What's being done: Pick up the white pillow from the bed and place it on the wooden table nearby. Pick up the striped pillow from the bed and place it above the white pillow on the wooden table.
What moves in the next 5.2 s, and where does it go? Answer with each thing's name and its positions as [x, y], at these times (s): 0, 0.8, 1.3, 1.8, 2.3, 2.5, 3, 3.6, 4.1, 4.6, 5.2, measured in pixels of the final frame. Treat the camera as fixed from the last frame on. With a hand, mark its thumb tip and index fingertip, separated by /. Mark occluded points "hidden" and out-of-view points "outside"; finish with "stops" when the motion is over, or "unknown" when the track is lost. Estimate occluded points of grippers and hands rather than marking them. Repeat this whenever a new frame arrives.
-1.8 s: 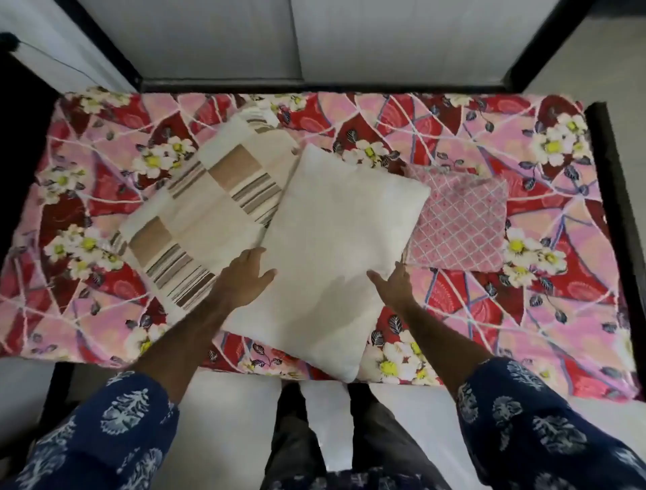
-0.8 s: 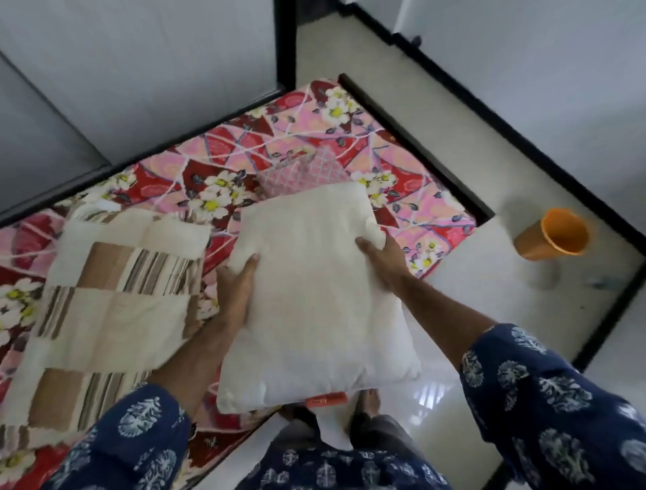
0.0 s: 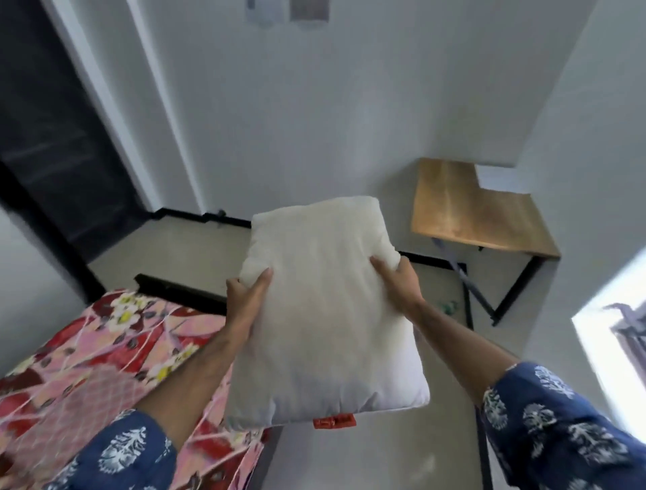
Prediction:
white pillow: [325, 311] [461, 172] [498, 158] [491, 166] [493, 180] stops
left hand: [271, 270]/[249, 280] [431, 156]/[412, 159] [470, 156]/[465, 151] [473, 169]/[463, 163] [418, 171]/[408, 162] [363, 185]/[347, 176] [216, 325]/[177, 327] outside outside outside outside
right hand: [373, 258]/[384, 259] [503, 155]/[511, 162] [529, 153]/[538, 157] [501, 171]/[511, 170] [425, 162]/[422, 156] [375, 171]/[369, 158] [243, 288]/[211, 273] outside outside outside outside

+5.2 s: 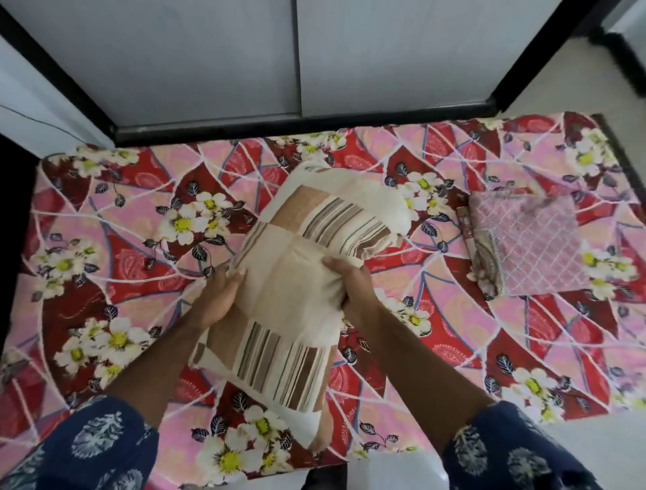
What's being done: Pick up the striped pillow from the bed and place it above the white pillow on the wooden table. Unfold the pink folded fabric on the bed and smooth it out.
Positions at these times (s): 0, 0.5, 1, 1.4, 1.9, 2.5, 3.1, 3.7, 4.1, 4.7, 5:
brown striped patchwork pillow: [293, 288] [596, 374] outside hidden hidden hidden hidden hidden hidden hidden hidden
left hand: [239, 269]/[237, 268] [493, 287]/[488, 304] outside unknown
right hand: [321, 265]/[325, 265] outside unknown

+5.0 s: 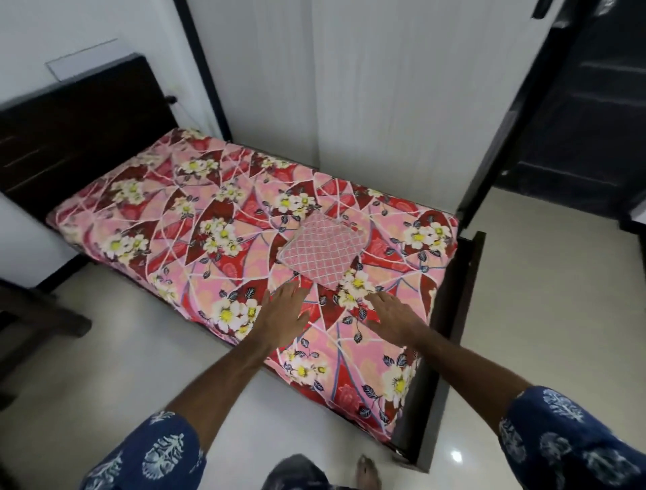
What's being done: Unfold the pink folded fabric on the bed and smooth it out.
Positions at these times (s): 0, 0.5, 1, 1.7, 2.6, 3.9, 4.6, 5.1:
pink patterned fabric: [321, 248] [321, 248] [321, 245] [318, 239] [184, 181] [192, 175] [189, 177] [200, 174]
left hand: [308, 310]/[307, 291] [282, 265]/[283, 254] [286, 257]/[287, 245] [282, 262]/[286, 245] [133, 151]/[154, 145] [178, 150]/[187, 149] [178, 155]/[185, 156] [176, 159]/[174, 155]
right hand: [365, 321]/[368, 299] [323, 270]/[331, 261] [319, 262]/[340, 266] [311, 238]/[323, 246] [173, 149]/[167, 142] [174, 142]/[193, 160] [186, 156]/[186, 151] [205, 158]/[207, 156]

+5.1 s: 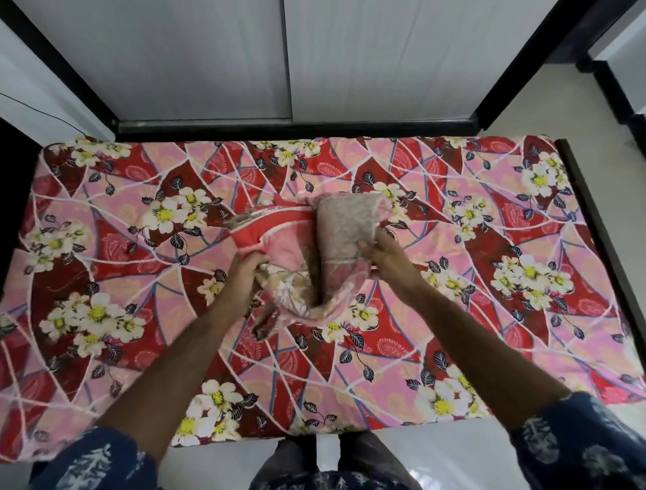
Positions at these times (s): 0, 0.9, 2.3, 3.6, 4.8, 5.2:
pink patterned fabric: [308, 258] [302, 256] [319, 274] [322, 317] [310, 318] [313, 315]
left hand: [268, 262]/[273, 263] [315, 259]/[298, 234] [265, 271]/[265, 228] [291, 425]/[282, 412] [232, 356]/[239, 348] [235, 362]/[226, 352]
right hand: [360, 242]/[352, 235] [315, 241]/[307, 250] [343, 257]/[341, 227] [402, 416]/[377, 393] [221, 353]/[231, 355] [258, 335]/[258, 342]

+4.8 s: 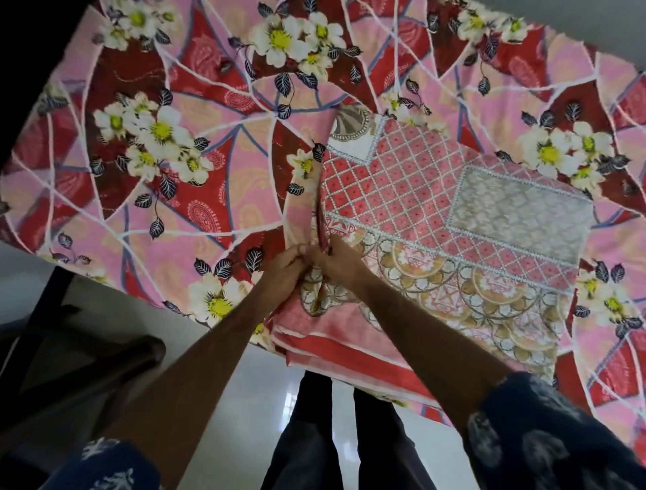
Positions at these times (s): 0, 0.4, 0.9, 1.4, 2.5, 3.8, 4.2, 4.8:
pink patterned fabric: [439, 258] [437, 257] [441, 263] [447, 260] [440, 265] hidden [525, 297] [475, 264]
left hand: [308, 257]/[319, 252] [305, 266]/[299, 249] [326, 263]/[313, 246] [335, 260]/[326, 245] [302, 283]/[306, 265] unknown
right hand: [303, 246]/[313, 255] [350, 247]/[346, 255] [358, 253]/[352, 259] [341, 263]/[337, 270] [369, 290]/[366, 284] unknown

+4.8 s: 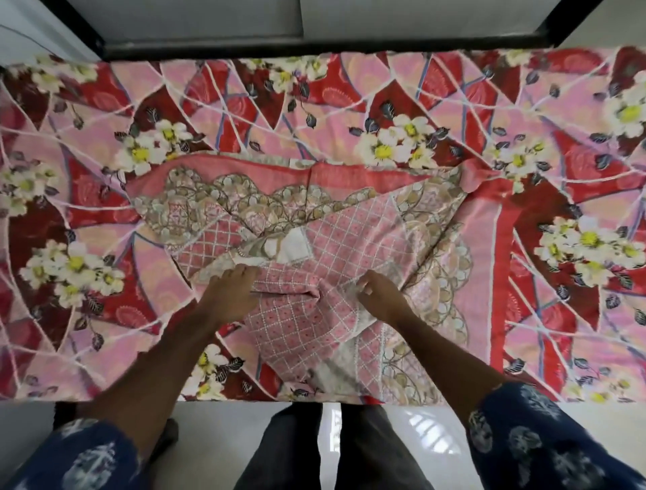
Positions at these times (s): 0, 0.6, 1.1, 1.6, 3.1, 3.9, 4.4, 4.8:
pink patterned fabric: [338, 273] [308, 274] [168, 289] [268, 285] [172, 272] [179, 269] [160, 268] [167, 262]
left hand: [257, 296]/[257, 271] [267, 266]/[267, 248] unknown
right hand: [361, 298]/[360, 291] [296, 274]/[300, 230] [56, 315]/[61, 293] [106, 329]/[100, 315] [117, 158]/[111, 146] [119, 219]/[102, 202] [79, 204]/[91, 193] [109, 164]/[99, 143]

